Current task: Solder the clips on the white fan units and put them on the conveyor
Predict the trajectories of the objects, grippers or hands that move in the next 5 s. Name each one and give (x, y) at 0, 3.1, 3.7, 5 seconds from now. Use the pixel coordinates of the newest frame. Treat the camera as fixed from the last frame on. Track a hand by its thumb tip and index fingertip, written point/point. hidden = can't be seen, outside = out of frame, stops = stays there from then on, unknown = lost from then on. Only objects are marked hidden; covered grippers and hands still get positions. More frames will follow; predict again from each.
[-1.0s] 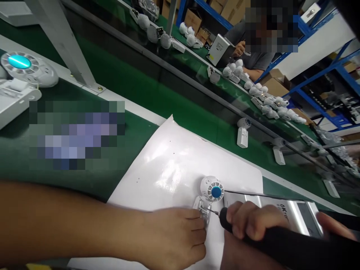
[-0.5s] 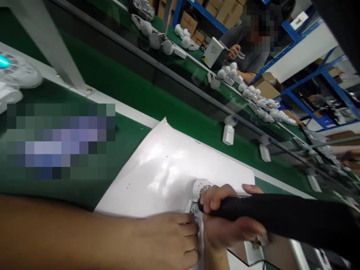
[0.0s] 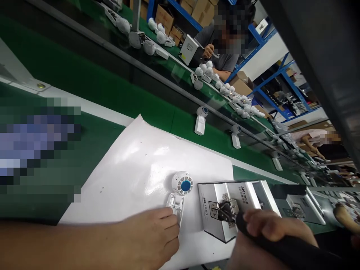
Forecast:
black electric screwdriver: (292, 249) hidden hidden (247, 180)
white handheld fan with blue center: (178, 197) outside stops
white handheld fan with blue center: (236, 137) (215, 119) (196, 190) (189, 187)
left hand: (164, 260)/(166, 255) (206, 134)/(206, 128) (187, 237)/(186, 236) (185, 245)/(186, 238)

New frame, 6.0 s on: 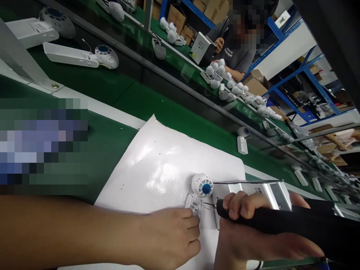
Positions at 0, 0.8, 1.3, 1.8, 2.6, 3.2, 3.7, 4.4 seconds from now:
black electric screwdriver: (284, 222) (279, 206) (298, 253) outside (282, 268) (264, 205) (267, 207) (292, 236)
white handheld fan with blue center: (197, 198) (196, 196) (180, 105) (170, 101) stops
white handheld fan with blue center: (242, 141) (242, 141) (242, 141) (242, 141) (203, 194) (191, 201) (195, 201) (194, 204)
left hand: (188, 256)/(188, 247) (196, 248)/(188, 237) (174, 125)/(174, 120) (195, 127)/(201, 121) (185, 241)/(186, 235) (183, 259)/(183, 253) (180, 260)/(183, 251) (184, 262)/(182, 253)
right hand: outside/(295, 198) (279, 218)/(261, 185) outside/(284, 249) unknown

